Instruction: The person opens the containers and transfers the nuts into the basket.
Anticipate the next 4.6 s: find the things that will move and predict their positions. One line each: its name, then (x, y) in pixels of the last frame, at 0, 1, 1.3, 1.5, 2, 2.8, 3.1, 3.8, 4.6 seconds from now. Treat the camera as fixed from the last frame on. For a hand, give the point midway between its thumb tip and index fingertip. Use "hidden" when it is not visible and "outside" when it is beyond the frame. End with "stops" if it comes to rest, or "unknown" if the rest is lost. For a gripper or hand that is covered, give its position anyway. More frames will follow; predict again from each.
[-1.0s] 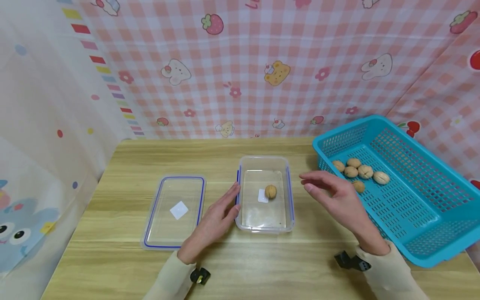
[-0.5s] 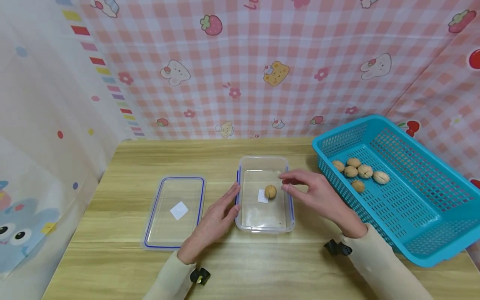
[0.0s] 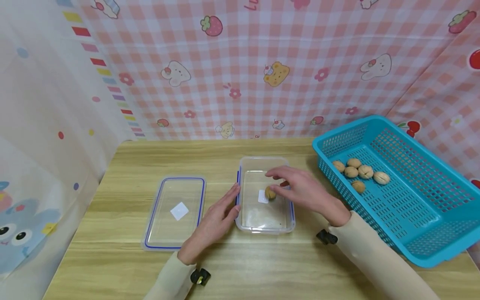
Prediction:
light brown walnut: (270, 193) (261, 195) (259, 195) (260, 195) (257, 199) (256, 198) (257, 197) (264, 195) (284, 185)
right hand: (265, 181) (250, 189) (250, 192) (250, 194) (252, 198) (252, 195) (254, 195) (260, 195) (281, 185)

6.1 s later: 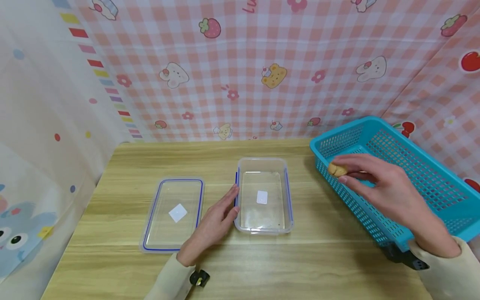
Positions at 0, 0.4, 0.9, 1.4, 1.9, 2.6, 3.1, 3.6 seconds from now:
light brown walnut: (337, 170) (350, 170) (363, 168) (370, 170) (370, 174) (371, 181) (370, 186) (369, 187)
right hand: (332, 173) (346, 172) (355, 168) (361, 169) (360, 172) (361, 179) (361, 183) (360, 184)

